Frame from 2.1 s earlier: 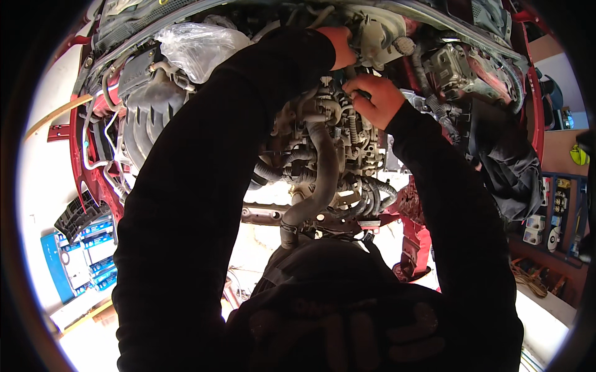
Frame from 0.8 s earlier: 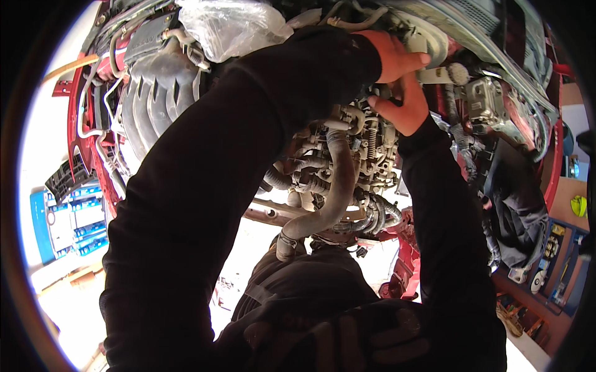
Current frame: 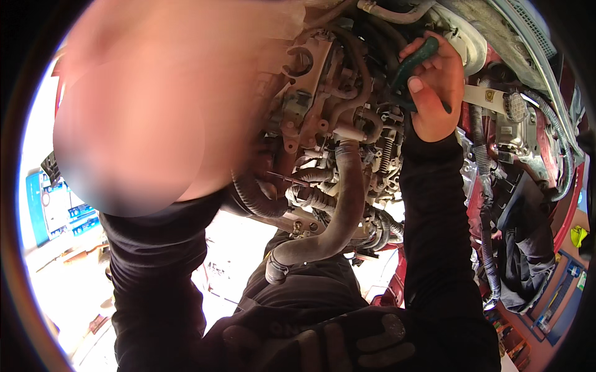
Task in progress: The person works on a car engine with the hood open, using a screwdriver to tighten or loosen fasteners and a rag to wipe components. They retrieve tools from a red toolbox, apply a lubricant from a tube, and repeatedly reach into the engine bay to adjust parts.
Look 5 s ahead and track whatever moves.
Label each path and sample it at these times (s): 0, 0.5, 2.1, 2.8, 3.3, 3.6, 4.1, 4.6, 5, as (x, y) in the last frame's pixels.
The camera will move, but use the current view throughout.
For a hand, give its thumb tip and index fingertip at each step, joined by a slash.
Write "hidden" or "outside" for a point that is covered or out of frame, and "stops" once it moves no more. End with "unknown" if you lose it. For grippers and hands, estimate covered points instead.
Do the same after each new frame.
green-handled pliers: (406, 76) (409, 75) (407, 66) (404, 62) (404, 62) (415, 50) (403, 63) (412, 67) (406, 70)
left hand: outside (141, 93)/(157, 69) unknown
right hand: (413, 82)/(429, 38) (419, 85)/(432, 41) (429, 44)/(428, 32) (426, 32)/(423, 23) (422, 31)/(423, 23) (429, 32)/(431, 32) (422, 33)/(431, 23) (402, 87)/(444, 44) (402, 94)/(446, 46)

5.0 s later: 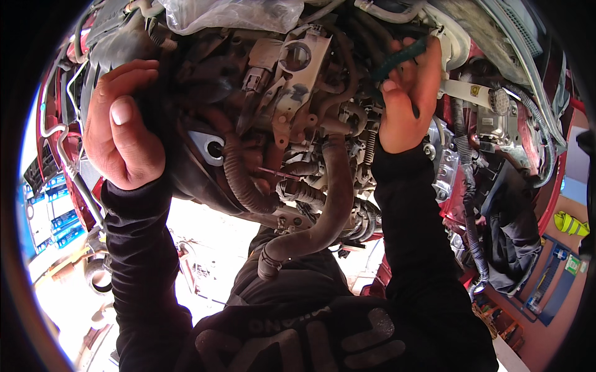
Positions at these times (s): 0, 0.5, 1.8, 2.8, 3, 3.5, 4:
green-handled pliers: (393, 65) (394, 71) (395, 53) (401, 54) (413, 40) (406, 40) hidden
left hand: (117, 99)/(145, 69) (118, 100)/(147, 69) (109, 109)/(138, 74) (389, 61)/(404, 35) (386, 49)/(414, 23) (354, 2)/outside (374, 65)/outside
right hand: (389, 88)/(432, 43) (393, 89)/(439, 48) (422, 28)/(427, 24) (410, 33)/(423, 30) (394, 29)/(419, 22) (381, 36)/(414, 24) (341, 37)/(379, 8)

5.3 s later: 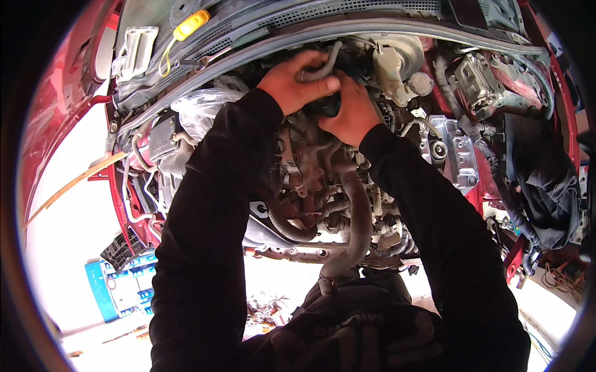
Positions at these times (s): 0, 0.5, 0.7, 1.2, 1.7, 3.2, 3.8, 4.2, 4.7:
green-handled pliers: (329, 104) (327, 93) (335, 98) (338, 103) (343, 106) (342, 107) (347, 110) (344, 82) (348, 101)
long grey rubber hose with end clamp: hidden hidden (354, 85) (362, 94) (378, 104) stops
left hand: (334, 89)/(323, 59) (335, 114)/(324, 66) (332, 111)/(328, 72) (333, 104)/(330, 77) (343, 99)/(336, 77) (354, 97)/(344, 69) (355, 96)/(339, 69) (357, 94)/(333, 71) (363, 86)/(354, 82)
right hand: (323, 118)/(338, 71) (325, 124)/(336, 73) (354, 142)/(361, 101) (369, 128)/(369, 117) (374, 134)/(373, 130) (359, 140)/(352, 126) (356, 143)/(349, 126) (335, 117)/(335, 81) (345, 91)/(344, 76)

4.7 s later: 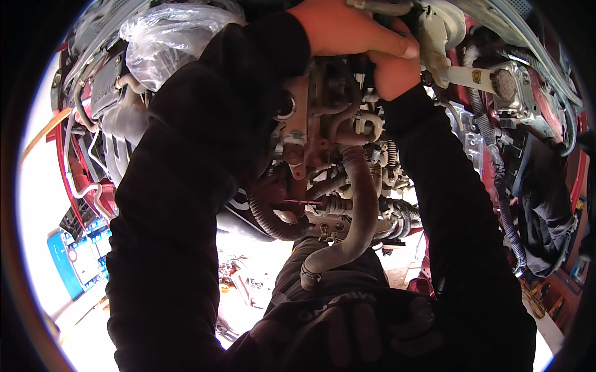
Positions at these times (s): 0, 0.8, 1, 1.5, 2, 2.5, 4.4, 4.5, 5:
green-handled pliers: (377, 58) (398, 32) (410, 39) (405, 44) (393, 40) (390, 48) (385, 48) (378, 46) (384, 46)
left hand: (427, 50)/(404, 39) (413, 48)/(400, 19) (419, 47)/(423, 34) (415, 75)/(412, 44) (415, 71)/(406, 47) (414, 67)/(402, 43) (401, 65)/(389, 41) (395, 61)/(384, 37) (408, 63)/(395, 36)
right hand: (367, 44)/(369, 27) (378, 42)/(380, 24) (393, 42)/(391, 30) (379, 44)/(384, 27) (400, 89)/(400, 61) (385, 102)/(377, 97) (375, 114)/(372, 108) (374, 113)/(369, 106) (367, 111)/(364, 104)

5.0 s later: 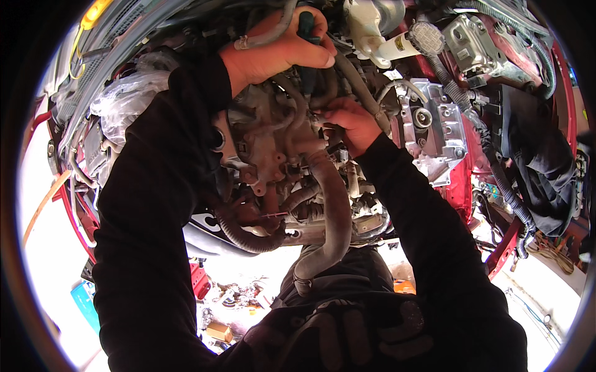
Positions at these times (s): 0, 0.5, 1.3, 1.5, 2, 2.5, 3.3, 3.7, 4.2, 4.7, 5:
green-handled pliers: (307, 50) (309, 47) (310, 34) (307, 31) (303, 27) (324, 43) (307, 53) (304, 44) (316, 79) (329, 55) (328, 55)
left hand: (336, 58)/(316, 36) (334, 65)/(318, 38) (332, 57)/(323, 29) (334, 56)/(325, 33) (336, 39)/(323, 18) (328, 15)/(328, 15) (308, 10)/(320, 16) (307, 0)/(311, 8) outside/(316, 13) outside/(318, 15) outside/(316, 17)
right hand: (328, 114)/(325, 108) (333, 109)/(335, 91) (294, 73)/(302, 8) (300, 67)/(302, 15) (293, 49)/(296, 41) (300, 54)/(292, 51) (283, 64)/(296, 25) (289, 66)/(297, 13) (309, 96)/(307, 49) (326, 73)/(342, 5) (323, 63)/outside

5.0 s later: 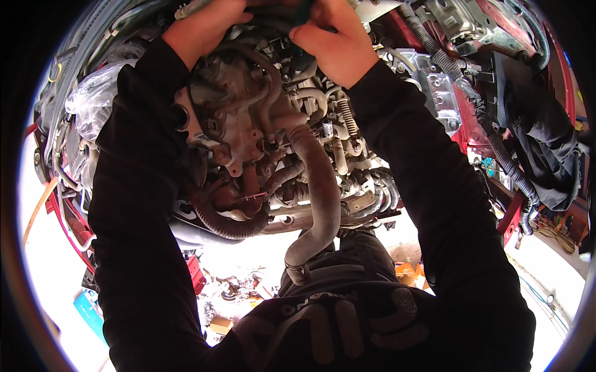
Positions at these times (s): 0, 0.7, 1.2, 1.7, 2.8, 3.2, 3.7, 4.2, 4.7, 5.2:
green-handled pliers: (302, 23) (350, 50) (477, 279) (500, 283) (485, 281) (384, 196) hidden hidden hidden hidden
left hand: outside (302, 9)/(310, 1) (299, 27)/(313, 22) (212, 148)/(179, 92) (197, 134)/(178, 100) (201, 139)/(181, 104) (201, 141)/(180, 110) (204, 144)/(182, 111) (207, 148)/(178, 119) (205, 148)/(178, 120)
right hand: (296, 31)/outside (350, 67)/outside (469, 265)/(479, 260) (483, 279)/(494, 277) (471, 280)/(475, 276) (392, 200)/(398, 192) (347, 139)/(347, 134) (347, 141)/(347, 134) (365, 139)/(364, 122) (380, 150)/(371, 118)

